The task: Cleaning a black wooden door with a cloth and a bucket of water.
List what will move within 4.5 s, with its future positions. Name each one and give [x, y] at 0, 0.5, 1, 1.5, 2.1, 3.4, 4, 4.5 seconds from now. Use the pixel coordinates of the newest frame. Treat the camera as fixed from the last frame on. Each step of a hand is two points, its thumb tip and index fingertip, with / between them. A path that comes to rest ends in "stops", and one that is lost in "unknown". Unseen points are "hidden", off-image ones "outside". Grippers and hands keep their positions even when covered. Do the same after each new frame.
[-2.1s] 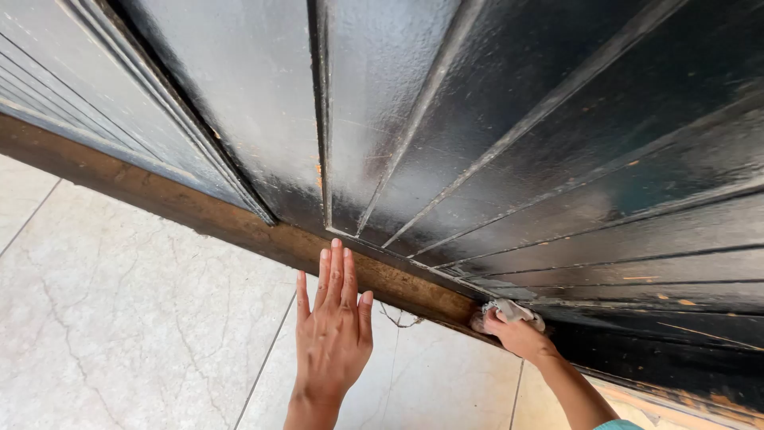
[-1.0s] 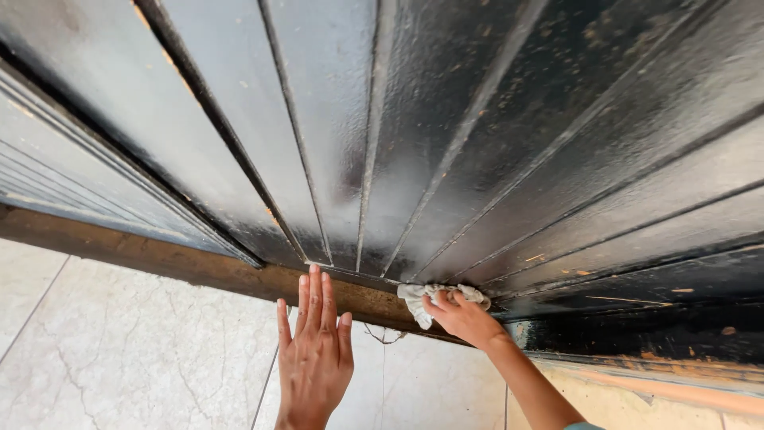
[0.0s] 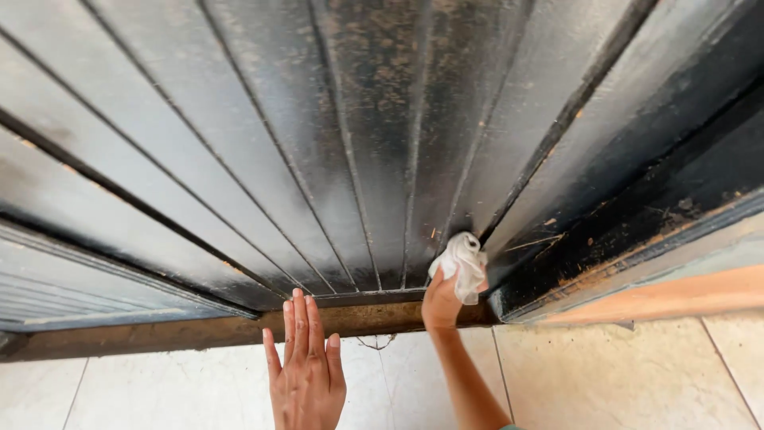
white cleaning cloth: [462, 263] [540, 266] [491, 279] [446, 300] [442, 301] [447, 244] outside [500, 79]
left hand: [332, 335]/[305, 298] [330, 325]/[307, 286] [342, 317]/[322, 279] [337, 321]/[318, 283] [333, 319]/[314, 281] [312, 308]/[287, 270] [274, 306]/[239, 264] [232, 312]/[179, 260]
right hand: [442, 265]/[468, 256] [502, 262]/[551, 268] [478, 272]/[503, 273] [469, 288]/[467, 283] [467, 292]/[456, 282] [483, 236]/[476, 225] outside [471, 130]/[482, 115]

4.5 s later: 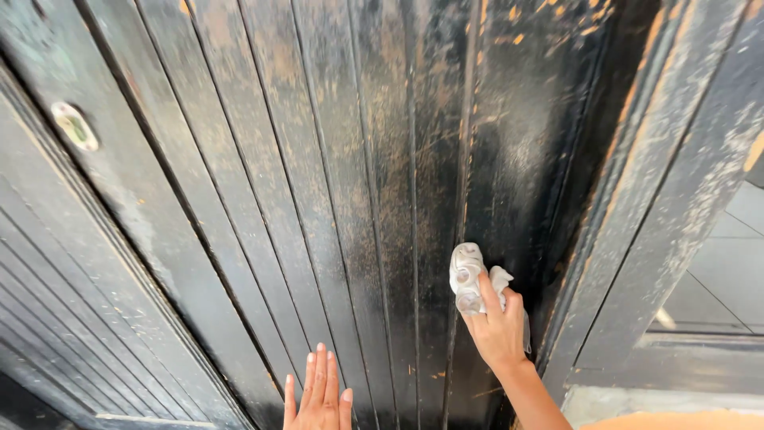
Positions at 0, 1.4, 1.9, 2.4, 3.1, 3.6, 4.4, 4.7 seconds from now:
white cleaning cloth: [477, 281] [435, 133] [362, 265] [341, 192] [348, 266] outside [206, 258] [253, 355]
left hand: [344, 389]/[326, 355] [328, 399]/[297, 361] [309, 385]/[278, 346] [280, 371]/[244, 323] [231, 345]/[184, 294] [214, 335]/[169, 292] [87, 390]/[23, 349] outside
right hand: [468, 301]/[471, 295] [449, 169]/[448, 165] [351, 289]/[322, 269] [362, 203]/[342, 188] [349, 280]/[333, 259] [154, 33]/[146, 3] [222, 284]/[220, 275] [248, 362]/[221, 336]

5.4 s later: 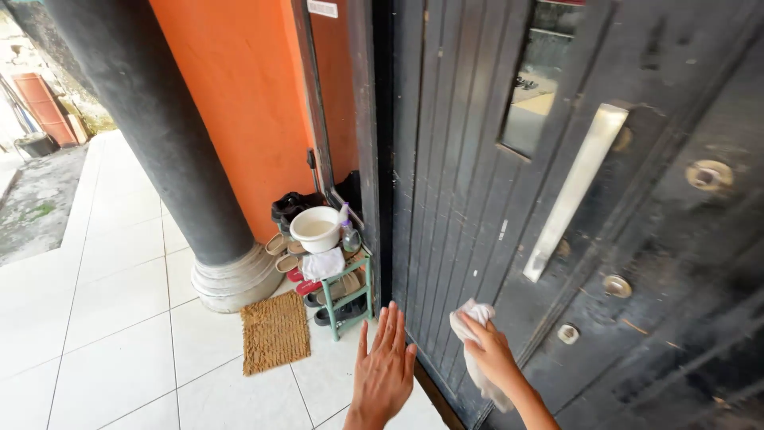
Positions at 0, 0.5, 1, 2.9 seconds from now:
white cleaning cloth: [477, 337] [398, 301] [352, 246] [353, 287]
left hand: [411, 345]/[396, 312] [337, 309]/[327, 283] [320, 264]/[309, 247] unknown
right hand: [468, 341]/[463, 312] [397, 309]/[388, 276] [354, 256]/[355, 225] [357, 293]/[358, 286]

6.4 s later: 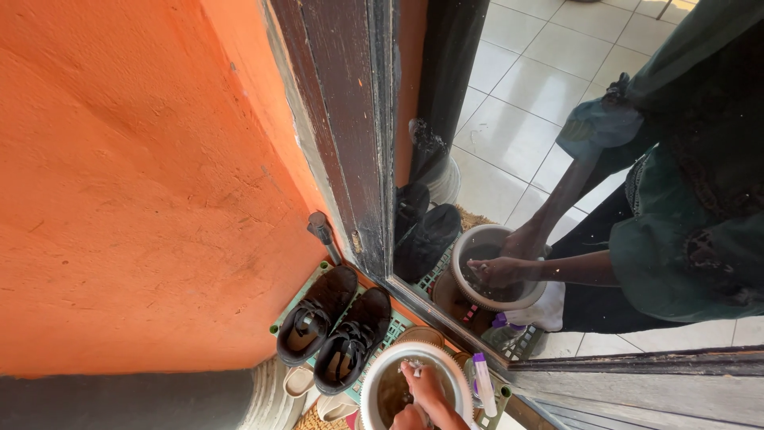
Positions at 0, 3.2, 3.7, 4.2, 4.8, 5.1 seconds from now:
white cleaning cloth: [413, 382] [407, 390] [419, 383] [424, 396] [408, 375] [408, 370]
right hand: [403, 361]/[410, 383] [397, 372]/[409, 374] [413, 375]/[424, 391] [415, 375]/[428, 365] [427, 376]/[438, 347] [412, 385]/[420, 378]

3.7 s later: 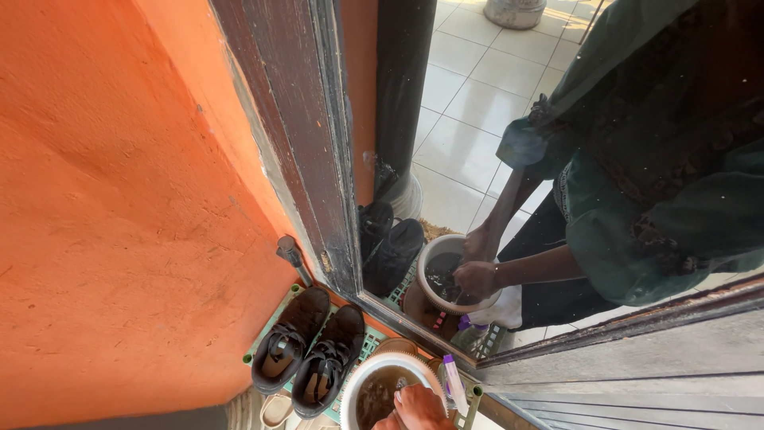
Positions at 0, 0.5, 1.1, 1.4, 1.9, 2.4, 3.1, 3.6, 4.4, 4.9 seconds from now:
white cleaning cloth: [402, 400] [409, 412] [390, 395] [389, 390] [413, 388] [408, 382] [397, 377] [451, 382] [630, 417] [720, 423]
right hand: [395, 393]/[408, 407] [397, 394]/[409, 381] [409, 391]/[415, 360] [395, 403]/[402, 395] [427, 371]/[423, 369] [424, 368]/[421, 361] [409, 374]/[405, 354] [505, 403]/[476, 368] outside/[643, 384] unknown

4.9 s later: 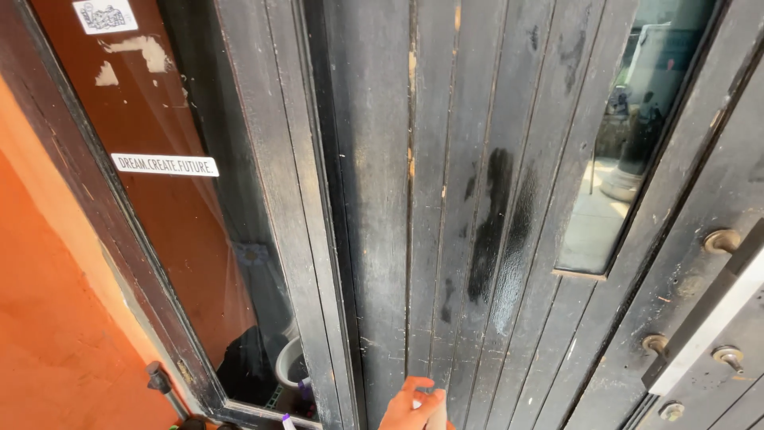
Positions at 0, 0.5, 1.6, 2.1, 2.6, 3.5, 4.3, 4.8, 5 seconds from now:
white cleaning cloth: [434, 411] hidden [424, 271] [437, 252] [472, 250] [607, 116] [557, 256] outside outside
left hand: [439, 396]/[431, 387] [403, 344]/[391, 304] [369, 343]/[352, 303] [374, 341]/[357, 300] [390, 332]/[374, 291] [408, 328]/[396, 288] [422, 324]/[408, 286] [434, 319]/[423, 276] [437, 322]/[424, 279]

